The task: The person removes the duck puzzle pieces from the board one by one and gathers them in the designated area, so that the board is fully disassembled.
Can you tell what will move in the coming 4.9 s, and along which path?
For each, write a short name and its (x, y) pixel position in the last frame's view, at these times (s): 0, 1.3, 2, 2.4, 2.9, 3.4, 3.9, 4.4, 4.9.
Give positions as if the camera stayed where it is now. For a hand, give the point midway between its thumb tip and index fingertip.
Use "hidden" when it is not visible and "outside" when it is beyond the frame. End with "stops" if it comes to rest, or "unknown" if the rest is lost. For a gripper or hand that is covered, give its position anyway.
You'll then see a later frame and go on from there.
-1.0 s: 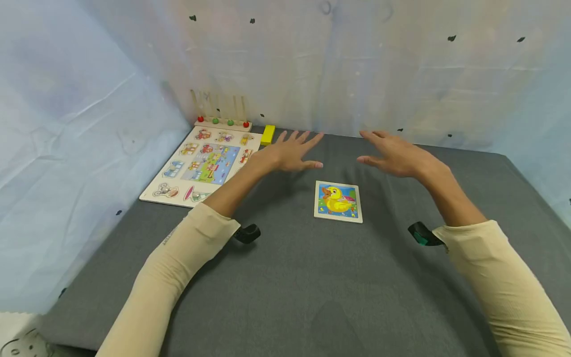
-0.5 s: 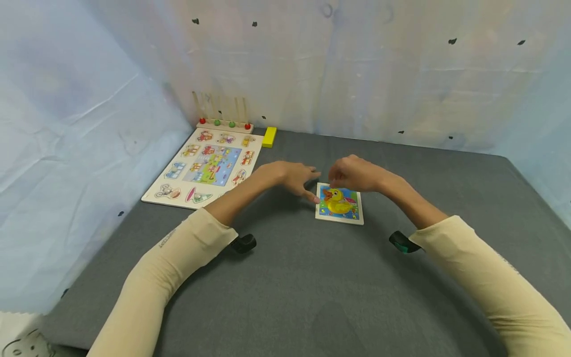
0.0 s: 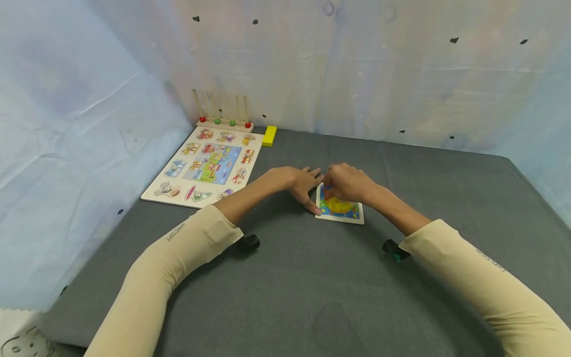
blue puzzle piece with orange beak top: hidden (348, 170) (403, 191) (401, 199) stops
right hand: (321, 196) (344, 171) (401, 190) (402, 199) (391, 187) (337, 179) (332, 195) (335, 195) (334, 191)

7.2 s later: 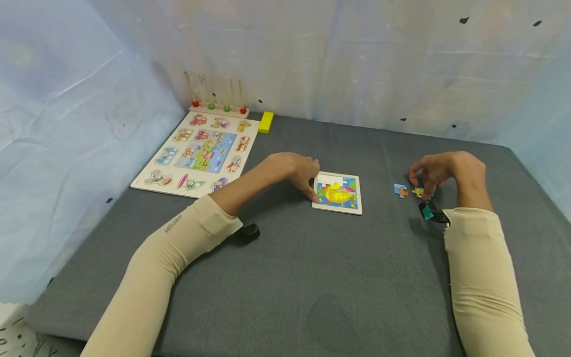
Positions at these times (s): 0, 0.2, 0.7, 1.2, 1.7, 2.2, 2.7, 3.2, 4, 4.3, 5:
blue and green corner puzzle piece with pink tab: (350, 183) (350, 183) (350, 183) (350, 183) (350, 183) (350, 183) (353, 182) (372, 167) (448, 192) stops
right hand: (417, 192) (418, 192) (393, 178) (353, 179) (344, 187) (345, 188) (349, 186) (373, 165) (447, 188) (447, 193) (432, 173)

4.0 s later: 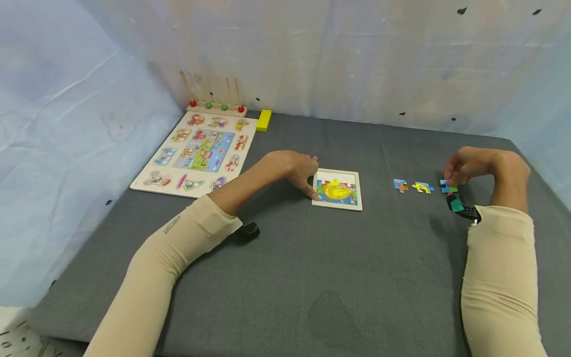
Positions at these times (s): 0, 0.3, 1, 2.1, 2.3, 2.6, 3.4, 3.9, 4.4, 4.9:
blue, orange and yellow edge puzzle piece: (325, 188) (325, 188) (325, 188) (325, 188) (323, 187) (323, 187) (324, 184) (359, 155) (399, 187) (407, 202)
right hand: (447, 182) (447, 187) (432, 167) (321, 185) (323, 188) (324, 187) (327, 183) (365, 159) (399, 185) (407, 199)

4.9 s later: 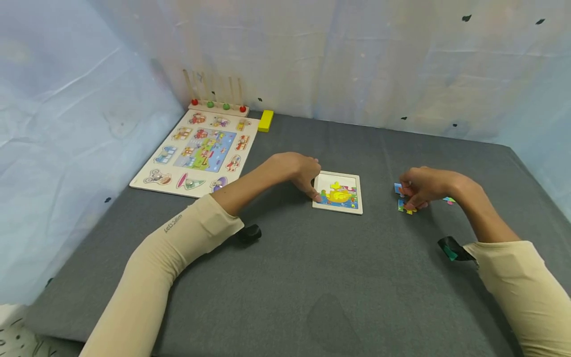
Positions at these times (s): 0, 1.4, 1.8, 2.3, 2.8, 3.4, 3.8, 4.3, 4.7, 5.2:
all-yellow duck body puzzle piece: (337, 191) (337, 190) (340, 186) (357, 179) (425, 201) (428, 210) stops
right hand: (407, 203) (334, 190) (338, 187) (361, 175) (422, 193) (428, 200) (412, 190) (362, 187) (350, 196) (351, 192)

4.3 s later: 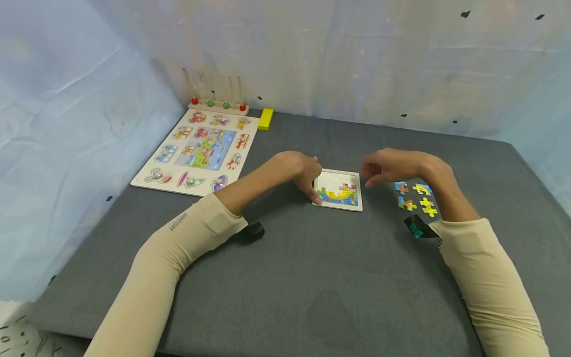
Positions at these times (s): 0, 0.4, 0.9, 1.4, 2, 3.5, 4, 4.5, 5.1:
pink and yellow duck tail puzzle piece: (349, 189) (349, 189) (350, 188) (350, 187) (348, 186) (451, 209) stops
right hand: (361, 184) (350, 194) (351, 189) (349, 188) (345, 186) (450, 203) (370, 168) (326, 191) (323, 193)

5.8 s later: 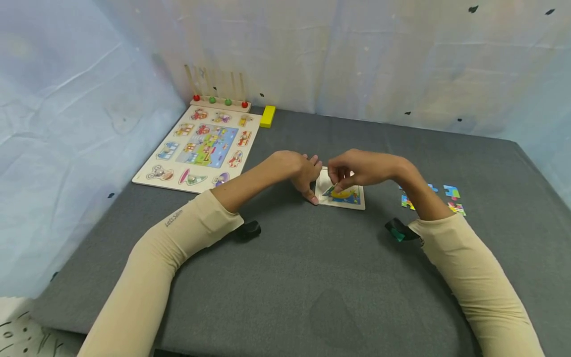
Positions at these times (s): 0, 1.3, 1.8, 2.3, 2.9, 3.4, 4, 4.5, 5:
blue and green corner puzzle piece with lily pad: (330, 190) (414, 224) stops
yellow and blue duck belly puzzle piece: (341, 197) (341, 197) (341, 197) (341, 197) (340, 195) (364, 192) (439, 225) stops
right hand: (334, 187) (414, 214) (391, 198) (341, 199) (344, 198) (369, 191) (439, 220) (441, 229) (402, 200)

